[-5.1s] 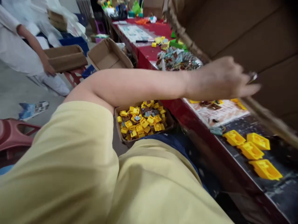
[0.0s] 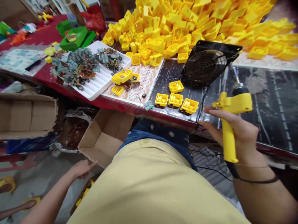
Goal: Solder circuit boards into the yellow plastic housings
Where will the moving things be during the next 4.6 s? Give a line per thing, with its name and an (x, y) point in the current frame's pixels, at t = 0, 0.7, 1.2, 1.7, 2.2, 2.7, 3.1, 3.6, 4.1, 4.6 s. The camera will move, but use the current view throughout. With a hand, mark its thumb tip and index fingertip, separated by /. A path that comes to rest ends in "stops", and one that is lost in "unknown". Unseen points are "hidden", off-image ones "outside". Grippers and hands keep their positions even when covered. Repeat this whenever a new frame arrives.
yellow soldering gun: (234, 104) (194, 90) (185, 85) (189, 71) (167, 78) (162, 78) (163, 79) (157, 78) (159, 74) (163, 77)
open cardboard box: (106, 137) (107, 126) stops
yellow plastic housing: (162, 100) (151, 107) (113, 129) stops
yellow plastic housing: (122, 77) (122, 77) (124, 74) (146, 78) (149, 91) (151, 94) (151, 95) (150, 95) (151, 95) (154, 94)
left hand: (105, 158)/(96, 161) (147, 101)/(153, 94) (128, 77)/(131, 72) (154, 81)/(161, 67) (145, 90)/(145, 91) (145, 95)/(145, 98) (146, 96)/(150, 97) (147, 96)/(148, 98) (147, 98)/(147, 101) (147, 98)/(148, 102)
right hand: (198, 122)/(208, 111) (176, 108)/(178, 93) (169, 105)/(170, 87) (166, 99)/(173, 76) (148, 102)/(155, 86) (152, 99)/(150, 87) (156, 99)/(152, 87) (152, 95)/(148, 85) (152, 93)/(150, 83) (155, 96)/(150, 82)

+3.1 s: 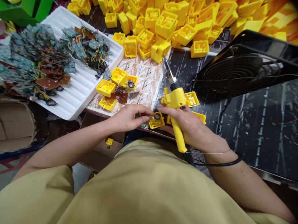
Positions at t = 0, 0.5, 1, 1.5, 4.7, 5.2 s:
yellow soldering gun: (175, 100) (165, 96) (169, 92) (176, 97) hidden hidden
yellow plastic housing: (156, 121) (156, 121) (156, 120) (160, 117) (159, 119) (106, 143)
left hand: (149, 118)/(153, 117) (149, 118)/(151, 121) (149, 119)/(149, 121) (149, 118)/(150, 120) (155, 126)/(165, 110) (118, 83)/(117, 84)
right hand: (162, 125)/(158, 112) (157, 119)/(153, 108) (157, 119)/(156, 106) (161, 122)/(156, 106) unknown

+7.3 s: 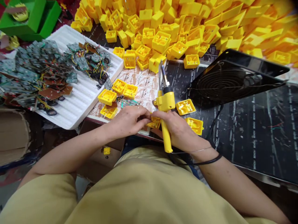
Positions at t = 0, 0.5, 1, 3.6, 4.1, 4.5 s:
yellow soldering gun: (165, 101) (172, 120) (182, 146) hidden (137, 89) (159, 93)
yellow plastic housing: (154, 122) (154, 123) (154, 124) (93, 79) (63, 100) (102, 145)
small green circuit board: hidden hidden hidden (125, 108) (135, 112) (141, 114)
left hand: (148, 120)/(149, 120) (152, 118)/(150, 119) (151, 117)/(149, 119) (77, 66)/(110, 69) (35, 92)/(83, 75) (104, 152)/(112, 143)

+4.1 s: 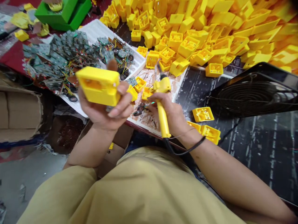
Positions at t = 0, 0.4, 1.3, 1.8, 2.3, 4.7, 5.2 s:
yellow soldering gun: (162, 88) (185, 94) (154, 77) (200, 98) (193, 108) hidden (252, 140)
yellow plastic housing: (99, 86) (115, 138) (116, 136) stops
yellow plastic housing: (147, 94) (147, 94) (149, 101) (175, 116) (174, 124) stops
small green circuit board: (157, 110) (160, 113) (183, 90) stops
left hand: (80, 73)/(121, 65) (117, 144)/(123, 137) (151, 120)/(151, 119) (149, 103)/(156, 100) (163, 112)/(158, 111) (162, 112)/(158, 111) (159, 113)/(158, 114)
right hand: (151, 106)/(148, 98) (168, 116)/(171, 105) (152, 106)/(148, 92) (172, 126)/(181, 111) (174, 130)/(176, 118) unknown

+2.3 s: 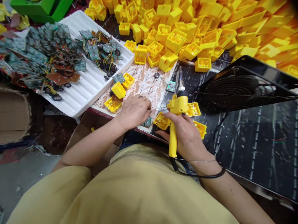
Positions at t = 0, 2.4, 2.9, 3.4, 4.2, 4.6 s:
yellow soldering gun: (178, 105) hidden (233, 134) (212, 121) (181, 102) (183, 102)
small green circuit board: (147, 122) (147, 122) (147, 122) (146, 124) (151, 126) (151, 131)
left hand: (152, 110)/(147, 108) (150, 109)/(147, 108) (147, 110)/(147, 111) (145, 123)/(142, 118) (150, 121)/(154, 121) (155, 122)/(154, 116)

